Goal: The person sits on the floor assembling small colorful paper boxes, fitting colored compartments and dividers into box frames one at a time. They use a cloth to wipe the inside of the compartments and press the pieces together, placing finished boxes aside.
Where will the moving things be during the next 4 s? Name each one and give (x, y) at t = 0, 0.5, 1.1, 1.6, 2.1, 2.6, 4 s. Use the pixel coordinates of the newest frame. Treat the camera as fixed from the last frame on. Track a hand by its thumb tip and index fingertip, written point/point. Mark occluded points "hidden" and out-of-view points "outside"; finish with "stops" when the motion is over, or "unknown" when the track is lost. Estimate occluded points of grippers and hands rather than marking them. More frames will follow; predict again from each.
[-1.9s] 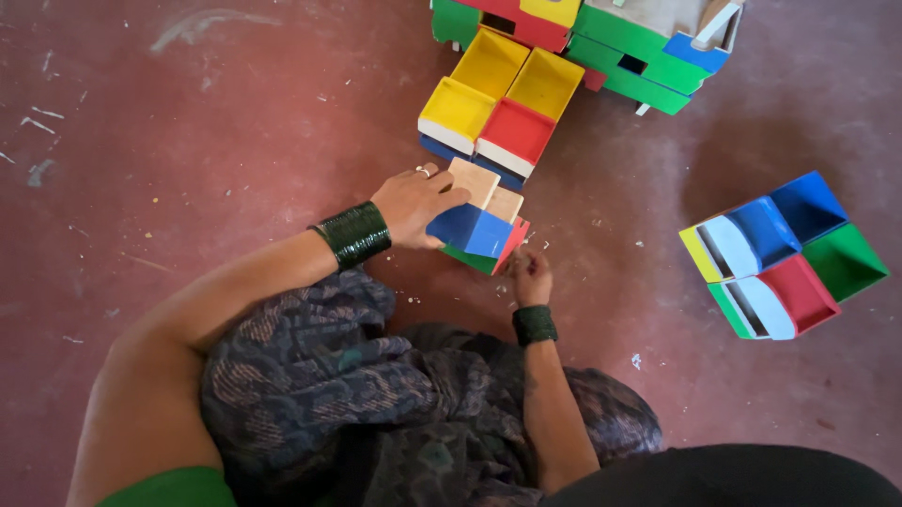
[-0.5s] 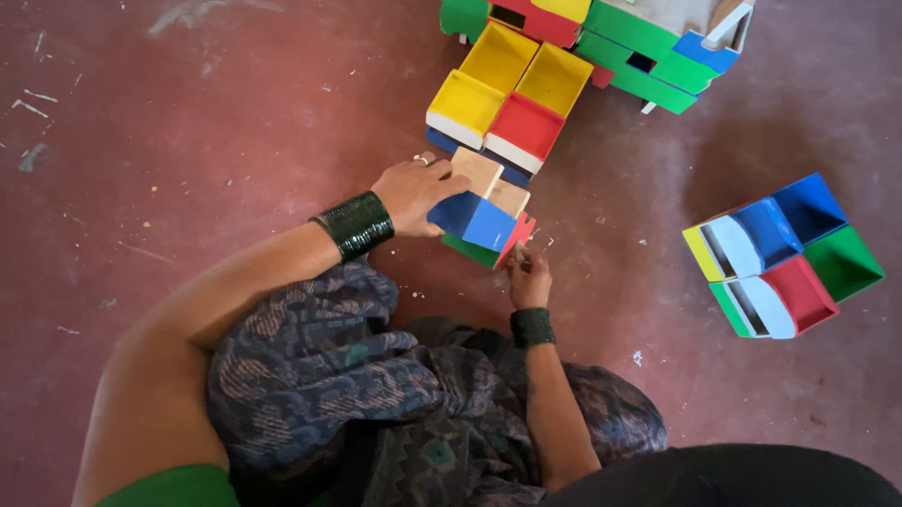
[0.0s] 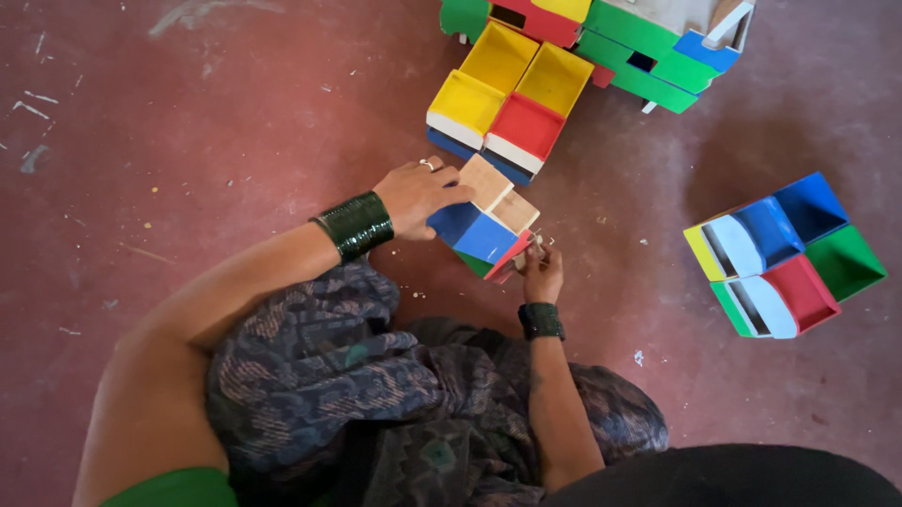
toy truck with red roof and green bed: (485, 224) (480, 226) (482, 227) (430, 241) (417, 252) (449, 221) (516, 192)
small whitish wiping cloth: (530, 249) (504, 259) hidden hidden hidden (399, 296) (473, 198)
left hand: (428, 229)/(470, 194) (426, 232)/(468, 196) (439, 235)/(475, 191) (460, 224)/(483, 183) (455, 250)/(487, 226) (424, 219)/(453, 188) (407, 243)/(419, 224)
right hand: (529, 240)/(540, 233) (504, 251)/(511, 244) (491, 261)/(494, 244) (416, 282)/(447, 242) (371, 293)/(376, 256) (403, 273)/(386, 268) (459, 191)/(481, 166)

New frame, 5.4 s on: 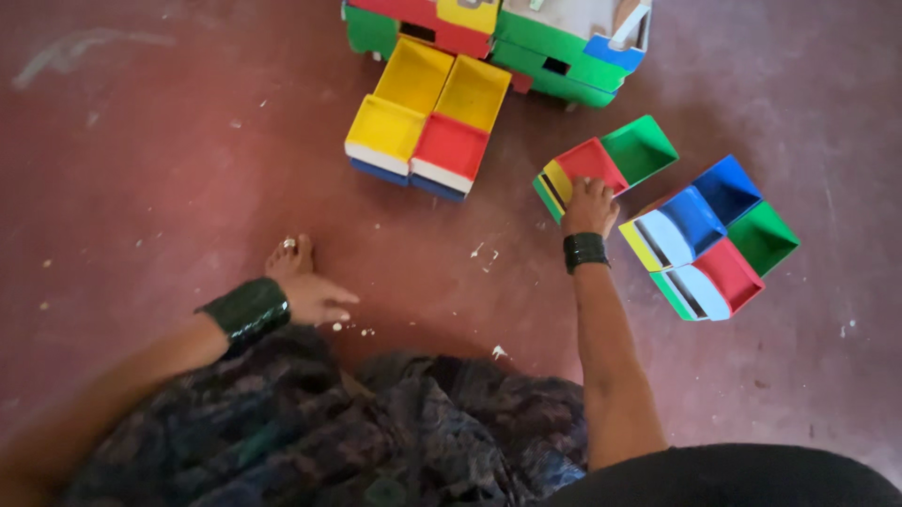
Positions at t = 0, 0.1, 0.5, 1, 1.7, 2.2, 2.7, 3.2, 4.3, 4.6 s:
toy truck with red roof and green bed: (606, 165) (619, 159) (662, 165) stops
toy truck with red roof and yellow bed: (459, 127) (459, 127) (459, 127) (459, 127) (462, 133) (451, 234) (454, 231) (463, 240) (413, 248) (408, 258)
small whitish wiping cloth: hidden hidden hidden hidden hidden (460, 303) hidden hidden (519, 260) (453, 257)
left hand: (346, 317)/(353, 290) (340, 322)/(348, 293) (341, 323)/(348, 296) (358, 319)/(365, 303) (368, 317)/(377, 300) (376, 318)/(385, 301) (376, 317)/(385, 296) (387, 292)/(370, 209) (365, 317)/(383, 204) (356, 326)/(401, 225)
right hand: (571, 196)/(580, 171) (586, 195)/(592, 173) (637, 197)/(646, 179) (660, 163)/(656, 153) (453, 190)/(453, 176) (463, 282)/(463, 275) (448, 273)/(484, 245) (459, 278)/(459, 260) (534, 257)/(535, 239) (463, 273)/(471, 230)

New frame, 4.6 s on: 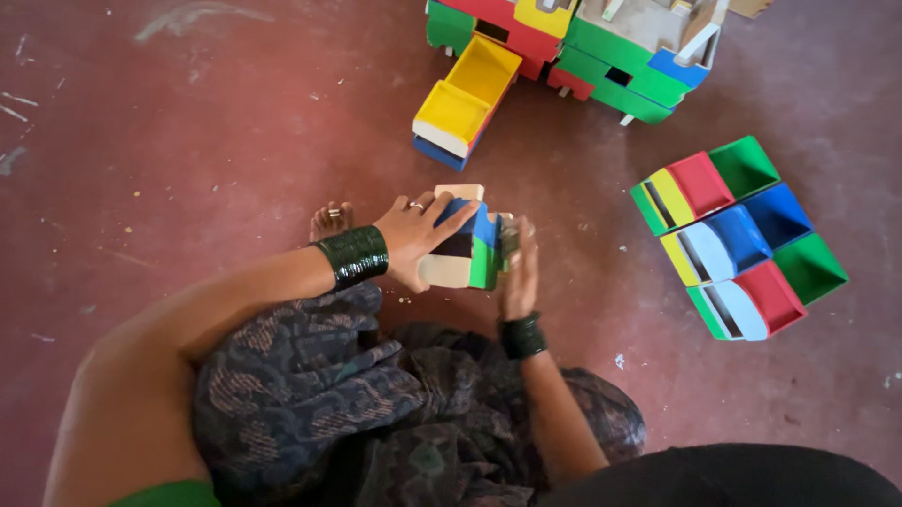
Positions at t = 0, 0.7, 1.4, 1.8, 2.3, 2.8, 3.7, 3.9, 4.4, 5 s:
toy truck with red roof and yellow bed: (464, 239) (462, 240) (463, 241) (463, 241) (464, 248) (464, 237) (472, 232) (469, 241) (455, 256) (465, 246)
small whitish wiping cloth: (507, 239) (524, 264) (482, 271) (501, 274) (508, 264) (532, 268) hidden hidden hidden hidden
left hand: (418, 284)/(473, 203) (410, 287)/(462, 200) (409, 290)/(466, 205) (409, 288)/(470, 206) (407, 294)/(478, 218) (422, 288)/(462, 194) (447, 230)/(447, 170) (457, 245)/(436, 191) (451, 247)/(421, 196) (449, 273)/(440, 189)
right hand: (516, 253)/(525, 219) (523, 261)/(526, 243) (484, 290)/(478, 271) (512, 285)/(501, 282) (512, 274)/(506, 270) (534, 266)/(541, 258) (492, 285)/(493, 244) (493, 294)/(492, 253) (449, 312)/(447, 288) (469, 279)/(462, 262)

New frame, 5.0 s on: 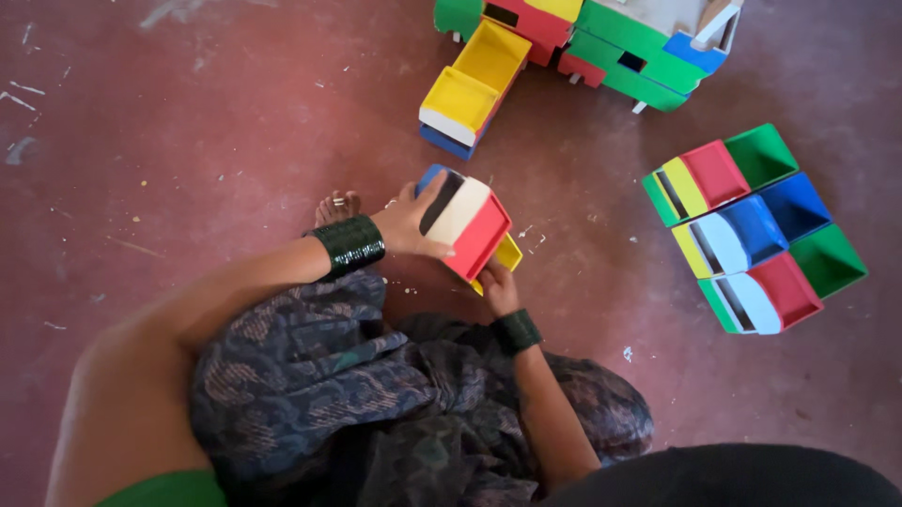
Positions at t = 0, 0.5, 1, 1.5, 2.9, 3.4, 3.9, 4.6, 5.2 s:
left hand: (449, 256)/(441, 170) (449, 285)/(475, 191) (450, 273)/(460, 179) (454, 274)/(468, 178) (451, 261)/(453, 175) (450, 264)/(452, 175) (449, 266)/(454, 176) (446, 265)/(450, 177) (446, 273)/(467, 177)
right hand: (470, 264)/(464, 246) (477, 262)/(490, 241) (482, 274)/(492, 247) (478, 287)/(483, 275) (475, 272)/(469, 246) (483, 271)/(482, 258) (484, 280)/(490, 261) (469, 312)/(473, 283) (479, 273)/(489, 252)

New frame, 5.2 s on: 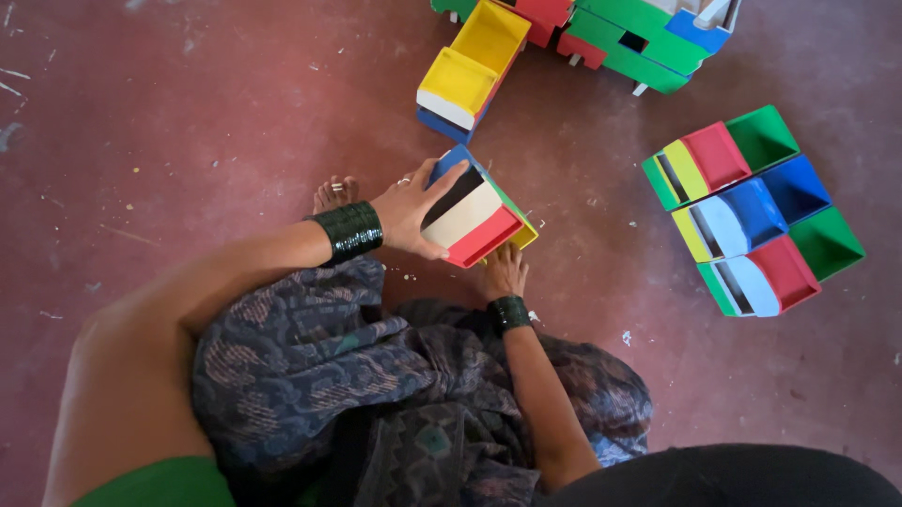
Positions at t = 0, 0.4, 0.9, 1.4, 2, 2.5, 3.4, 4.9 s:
right hand: (474, 256)/(484, 235) (465, 247)/(475, 228) (466, 261)/(466, 232) (470, 263)/(460, 241) (487, 262)/(488, 231) (498, 261)/(503, 233) (479, 251)/(480, 220) (476, 246)/(478, 221)

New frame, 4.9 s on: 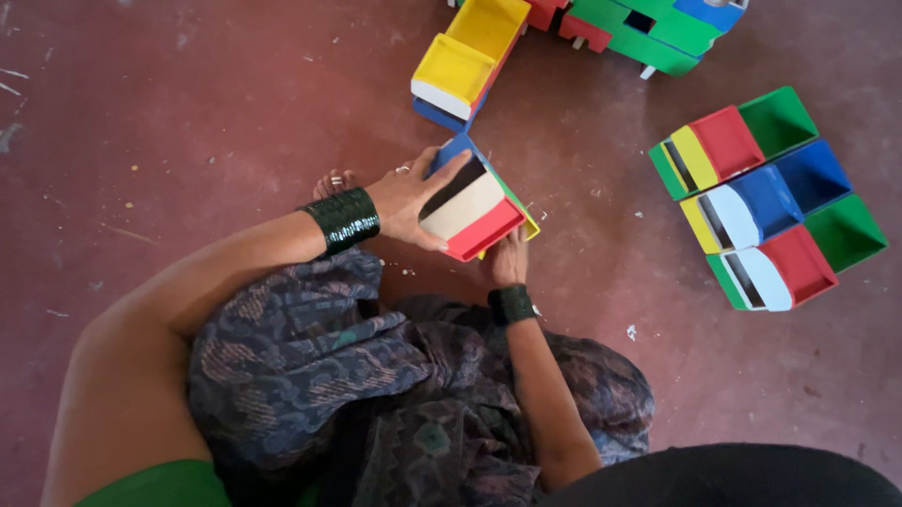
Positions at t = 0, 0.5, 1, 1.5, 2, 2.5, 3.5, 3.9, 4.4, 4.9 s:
toy truck with red roof and yellow bed: (475, 201) (476, 199) (478, 196) (479, 192) (480, 188) (489, 193) (488, 186) (487, 187) (493, 191) (485, 200)
small whitish wiping cloth: hidden hidden hidden (493, 245) (528, 203) (542, 208) (498, 221) (518, 199) (536, 207) (545, 204)
left hand: (438, 249)/(463, 150) (439, 246)/(463, 148) (443, 242)/(465, 143) (448, 236)/(463, 137) (464, 234)/(466, 135) (472, 244)/(485, 141) (471, 244)/(474, 138) (471, 246)/(481, 138) (473, 249)/(494, 138) (447, 257)/(505, 166)
right hand: (482, 238)/(484, 212) (476, 243)/(485, 222) (471, 245)/(475, 209) (480, 248)/(485, 220) (511, 231)/(528, 192) (516, 224)/(525, 213) (493, 255)/(485, 232) (500, 237)/(505, 208) (527, 233)/(534, 204) (550, 224)/(552, 205)

